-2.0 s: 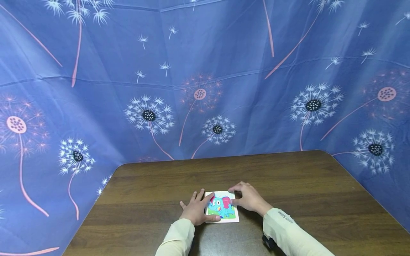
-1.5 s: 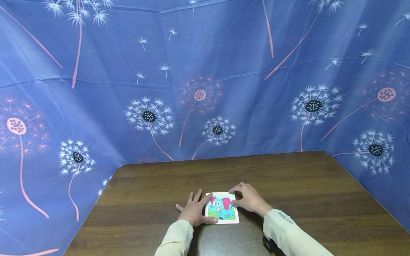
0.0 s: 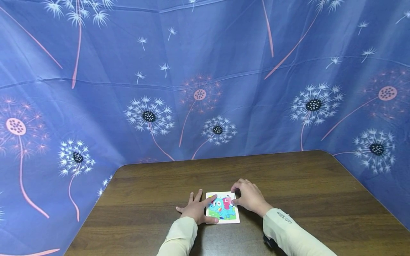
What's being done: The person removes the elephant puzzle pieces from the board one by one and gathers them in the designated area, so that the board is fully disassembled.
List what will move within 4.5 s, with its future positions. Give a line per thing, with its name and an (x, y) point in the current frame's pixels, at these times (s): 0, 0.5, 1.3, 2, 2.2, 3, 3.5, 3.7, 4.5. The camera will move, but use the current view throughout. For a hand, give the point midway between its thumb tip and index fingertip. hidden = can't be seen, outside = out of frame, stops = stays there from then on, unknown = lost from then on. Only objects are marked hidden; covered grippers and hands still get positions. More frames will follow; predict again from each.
white and pink corner puzzle piece: (229, 198) (236, 191) (244, 191) stops
right hand: (236, 201) (243, 194) (250, 193) (252, 194) (252, 192) (244, 199) (236, 207) stops

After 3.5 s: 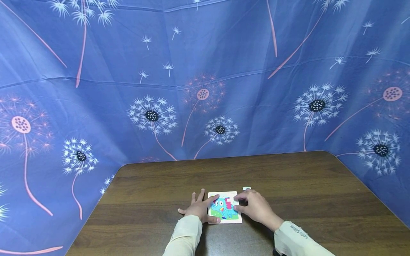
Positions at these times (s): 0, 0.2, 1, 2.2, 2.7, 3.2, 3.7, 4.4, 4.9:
pink and blue edge puzzle piece: (231, 206) (231, 206) (231, 205) (233, 203) (239, 199) (248, 194) (257, 190) (262, 190) (261, 190)
right hand: (238, 207) (238, 207) (238, 209) (240, 208) (246, 203) (255, 198) (265, 194) (269, 192) (269, 194)

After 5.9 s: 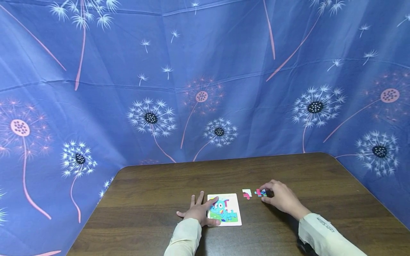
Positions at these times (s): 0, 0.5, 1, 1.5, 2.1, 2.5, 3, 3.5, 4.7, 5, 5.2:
blue and green corner puzzle piece: (233, 217) (233, 217) (233, 217) (233, 217) (232, 216) (233, 214) (233, 214) (233, 213) (238, 208) (244, 206) (247, 204)
right hand: (265, 197) (255, 202) (245, 210) (237, 216) (236, 219) (237, 219) (237, 217) (237, 217) (244, 213) (250, 211) (252, 209)

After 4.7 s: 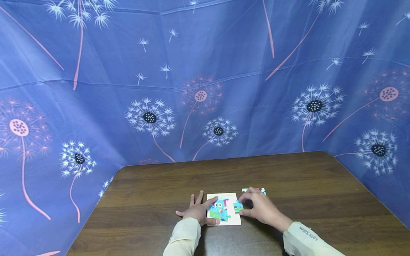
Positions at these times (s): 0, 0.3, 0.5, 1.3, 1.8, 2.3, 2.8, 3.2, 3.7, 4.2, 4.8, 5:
blue and green corner puzzle piece: (238, 207) (243, 205) (246, 203) (260, 197) (269, 193) (275, 192) stops
right hand: (243, 212) (249, 210) (252, 209) (266, 201) (276, 197) (281, 195) (283, 195) (282, 194) (282, 195) (271, 197) (258, 199) (256, 199)

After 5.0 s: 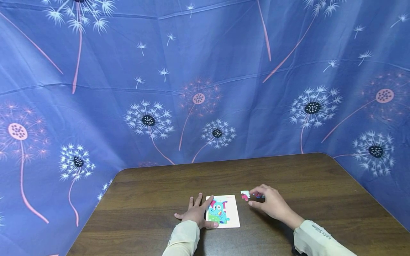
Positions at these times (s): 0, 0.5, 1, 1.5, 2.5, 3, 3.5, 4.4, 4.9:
right hand: (254, 201) (246, 205) (236, 207) (231, 207) (229, 207) (229, 207) (229, 206) (237, 207) (233, 207)

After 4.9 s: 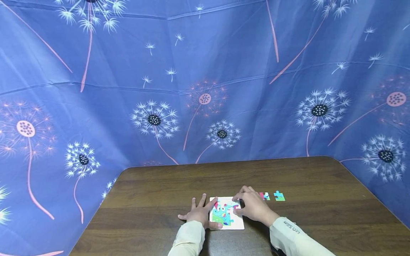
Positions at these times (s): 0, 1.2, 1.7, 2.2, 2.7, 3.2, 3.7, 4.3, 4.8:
white and blue edge puzzle piece: (233, 204) (247, 207) (253, 208) stops
right hand: (237, 209) (253, 211) (259, 212) (260, 213) (260, 213) (253, 208) (244, 208) (235, 212) (231, 216)

